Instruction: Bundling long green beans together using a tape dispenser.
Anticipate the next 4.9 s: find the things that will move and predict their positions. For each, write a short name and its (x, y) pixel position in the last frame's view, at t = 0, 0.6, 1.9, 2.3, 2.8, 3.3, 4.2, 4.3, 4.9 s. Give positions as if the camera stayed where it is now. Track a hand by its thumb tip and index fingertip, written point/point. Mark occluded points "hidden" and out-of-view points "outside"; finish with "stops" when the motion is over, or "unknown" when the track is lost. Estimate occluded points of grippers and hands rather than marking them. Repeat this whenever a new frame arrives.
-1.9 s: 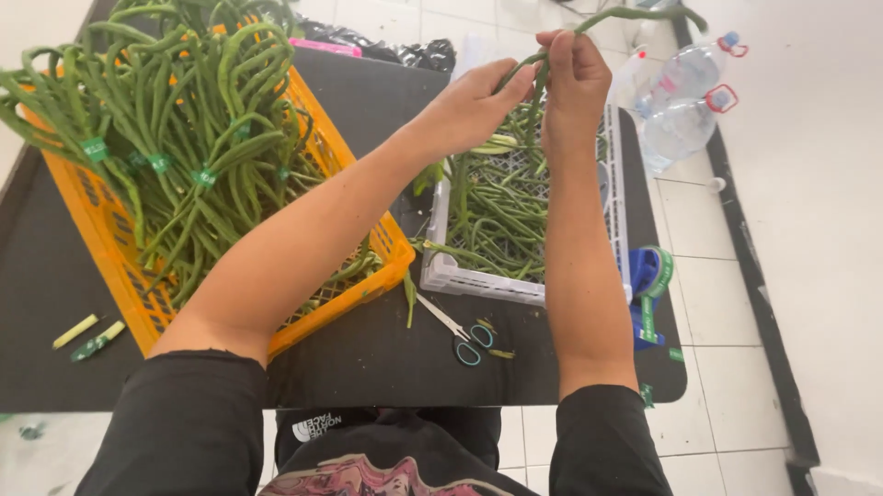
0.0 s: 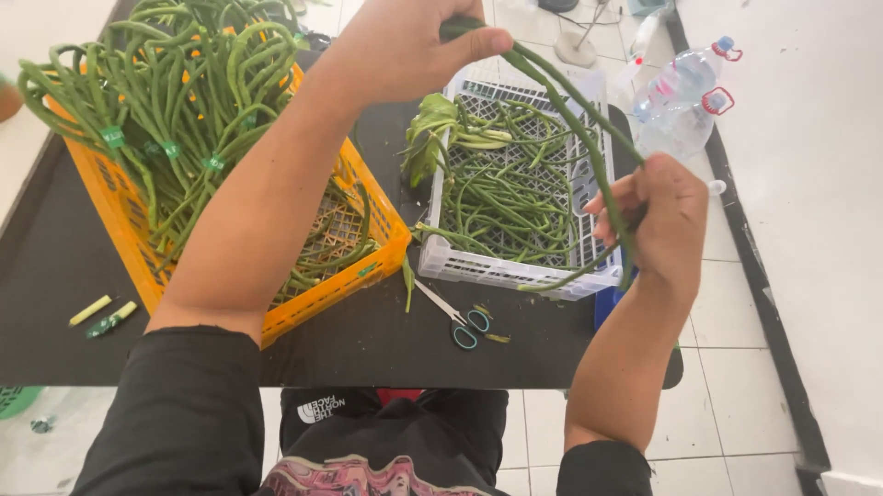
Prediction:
bunch of long green beans: (559, 85) (565, 67) (555, 159) (553, 191) (552, 212) (553, 214) (553, 219) (554, 214) (536, 185)
strip of green printed tape: hidden hidden hidden hidden (646, 298) (660, 292) (647, 340) (645, 340) (639, 342)
left hand: (504, 48)/(454, 49) (518, 52)/(491, 66) (548, 154)/(553, 170) (562, 194)/(551, 217) (560, 214)/(539, 235) (560, 215)/(535, 233) (560, 220)/(535, 238) (561, 215)/(535, 234) (547, 175)/(541, 198)
right hand: (650, 154)/(625, 200) (555, 202)/(519, 195) (568, 203)/(548, 187) (543, 223)/(565, 193) (664, 286)/(673, 281) (672, 277)/(688, 268) (657, 321)/(649, 329) (657, 324)/(650, 330) (649, 327)/(646, 336)

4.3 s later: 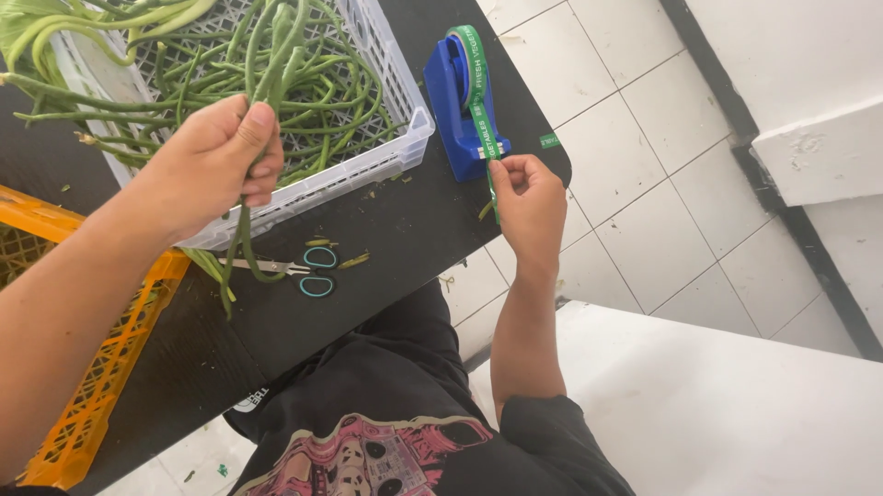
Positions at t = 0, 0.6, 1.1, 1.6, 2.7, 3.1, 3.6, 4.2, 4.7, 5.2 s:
bunch of long green beans: (259, 110) (132, 112) outside outside outside outside outside outside outside outside
strip of green printed tape: (494, 186) (488, 193) (240, 246) outside outside outside outside outside outside outside
left hand: (271, 106)/(258, 154) (121, 86)/(171, 122) outside outside outside outside outside outside outside outside
right hand: (495, 163)/(494, 171) (489, 170)/(494, 180) (224, 222)/(228, 213) outside outside outside outside outside outside outside

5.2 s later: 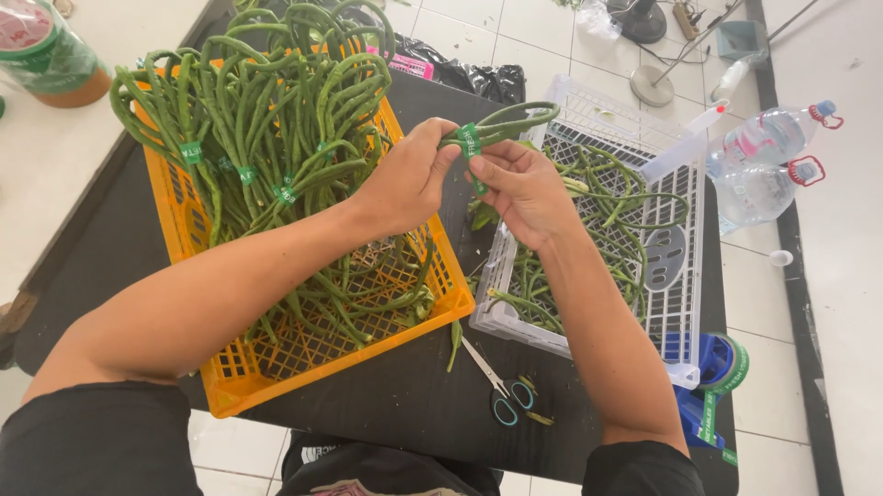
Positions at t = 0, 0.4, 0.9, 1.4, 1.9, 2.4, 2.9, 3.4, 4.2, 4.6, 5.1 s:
bunch of long green beans: (466, 138) (464, 127) (414, 89) (456, 173) (462, 167) (465, 147) (463, 138) (465, 135) (459, 133) (455, 142) (454, 143)
strip of green printed tape: (470, 146) (469, 146) (479, 151) (504, 128) (494, 136) (475, 146) (465, 151) (466, 144) (459, 143) (455, 149) (453, 158)
left hand: (450, 143)/(459, 141) (449, 137)/(450, 128) (424, 101)/(425, 79) (452, 181)/(443, 177) (453, 173)/(463, 122) (449, 160)/(465, 116) (450, 146)/(456, 126) (452, 139)/(461, 124) (439, 137)/(455, 135) (444, 143)/(449, 140) (443, 146)/(447, 158)
right hand: (475, 165)/(478, 150) (478, 157)/(500, 146) (487, 150)/(492, 133) (513, 132)/(516, 119) (498, 139)/(506, 128) (475, 151)/(491, 138) (472, 153)/(494, 153) (472, 162)/(477, 151) (460, 154)/(468, 141) (457, 162)/(465, 145) (462, 163)/(468, 146)

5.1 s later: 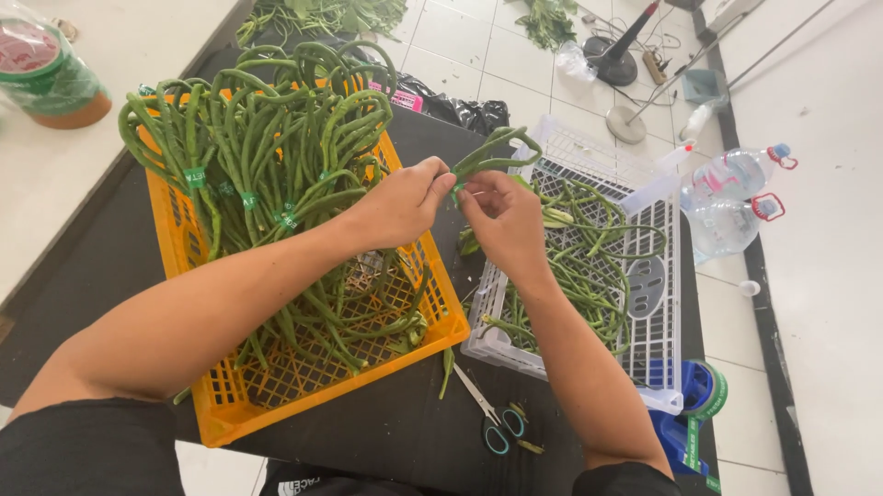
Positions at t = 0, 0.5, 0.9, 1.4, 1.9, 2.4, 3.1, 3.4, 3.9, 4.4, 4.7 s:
bunch of long green beans: (455, 175) (459, 176) (458, 180) (461, 186) (473, 188) (465, 204) (465, 203) (453, 189) (465, 216) (466, 236) (330, 202)
strip of green printed tape: (454, 189) (459, 180) (458, 181) (462, 185) (474, 187) (464, 203) (463, 202) (451, 189) (465, 213) (465, 231) (410, 213)
left hand: (446, 178)/(447, 189) (453, 161)/(446, 203) (451, 168)/(465, 190) (457, 179)/(466, 188) (480, 192)/(492, 204) (473, 210)/(485, 220) (471, 215)/(465, 230) (462, 195)/(464, 209) (477, 224)/(475, 251) (481, 252)/(467, 280) (360, 162)/(377, 106)
right hand: (463, 194)/(469, 178) (471, 185)/(495, 186) (474, 185)/(500, 192) (475, 186)/(505, 190) (476, 192)/(547, 164) (463, 209)/(506, 159) (480, 208)/(497, 162) (465, 213)/(481, 173) (469, 286)/(503, 231) (594, 372)/(607, 350) (615, 361)/(629, 339)

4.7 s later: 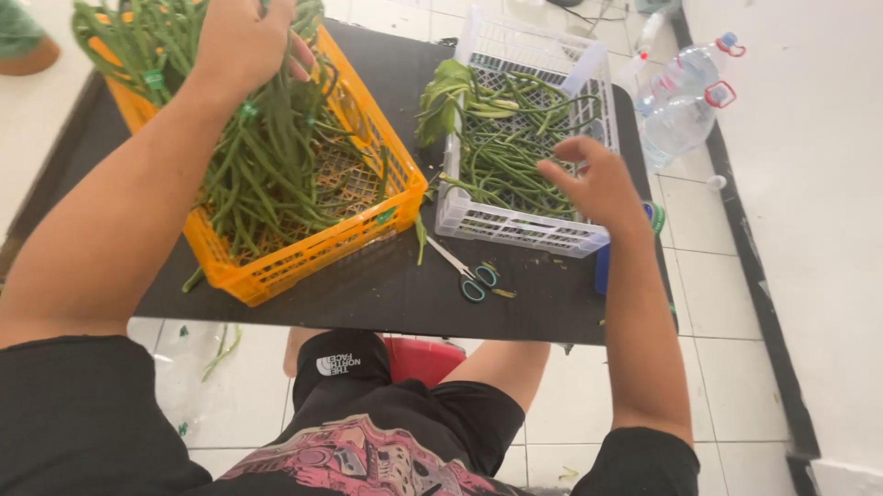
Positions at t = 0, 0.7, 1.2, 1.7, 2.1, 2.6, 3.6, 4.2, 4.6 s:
bunch of long green beans: (273, 48) (246, 72) stops
small bunch of green beans: hidden (541, 87) (541, 87) (549, 63) (532, 44) (534, 40) (559, 29) (568, 28) (585, 29)
strip of green printed tape: (345, 67) (247, 70) stops
left hand: outside (399, 50)/(360, 26) (534, 100)/(512, 99) (538, 89)/(519, 103) (532, 95)/(520, 90) (526, 83)/(531, 77) (543, 60)/(547, 56) (551, 87)/(579, 19) (558, 78)/(551, 85)
right hand: (542, 165)/(555, 154) (549, 108)/(548, 101) (519, 157)/(526, 144) (535, 127)/(539, 124) (541, 81)/(532, 115) (527, 84)/(533, 108) (584, 64)/(564, 85) (558, 75)/(557, 78) (584, 83)/(587, 112)

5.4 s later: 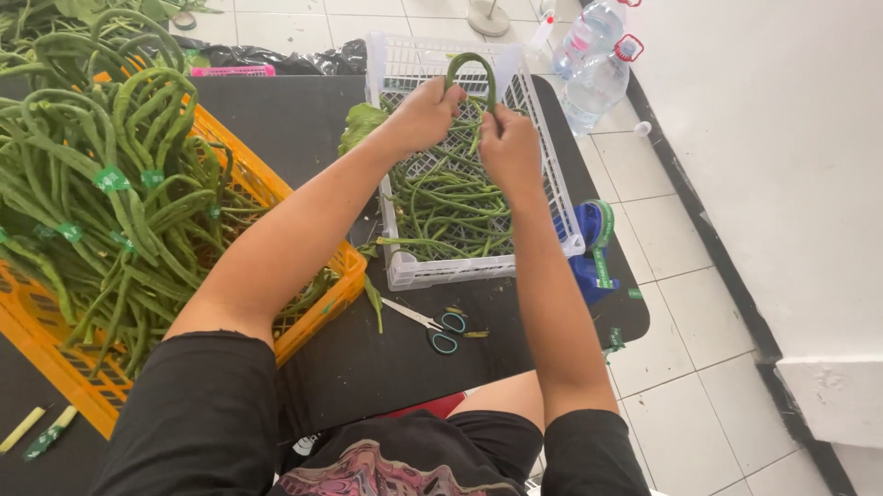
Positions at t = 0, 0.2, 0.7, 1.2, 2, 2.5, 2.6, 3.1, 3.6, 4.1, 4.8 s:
small bunch of green beans: (470, 66) (468, 88) (466, 97) (504, 115) (474, 148) (517, 157) (526, 167) (523, 230) (511, 233) (516, 236) (537, 218)
strip of green printed tape: hidden hidden (605, 267) (605, 267) (605, 267) (609, 268) (608, 268) (605, 265) (611, 248) (627, 275) (612, 286)
left hand: (457, 89)/(462, 102) (468, 89)/(448, 122) (465, 103)/(460, 130) (502, 125)/(490, 149) (469, 164)/(456, 160) (510, 177)/(491, 180) (516, 188)/(499, 193) (518, 246)/(502, 240) (505, 248)/(484, 245) (488, 239)/(492, 242) (533, 231)/(506, 232)
right hand: (484, 117)/(472, 124) (463, 108)/(463, 137) (444, 134)/(457, 113) (501, 136)/(500, 121) (644, 266)/(647, 258) (623, 258)/(637, 248) (619, 256)/(635, 245) (608, 248)/(631, 237) (620, 242)/(637, 237) (648, 268)/(650, 268) (618, 293)/(612, 301)

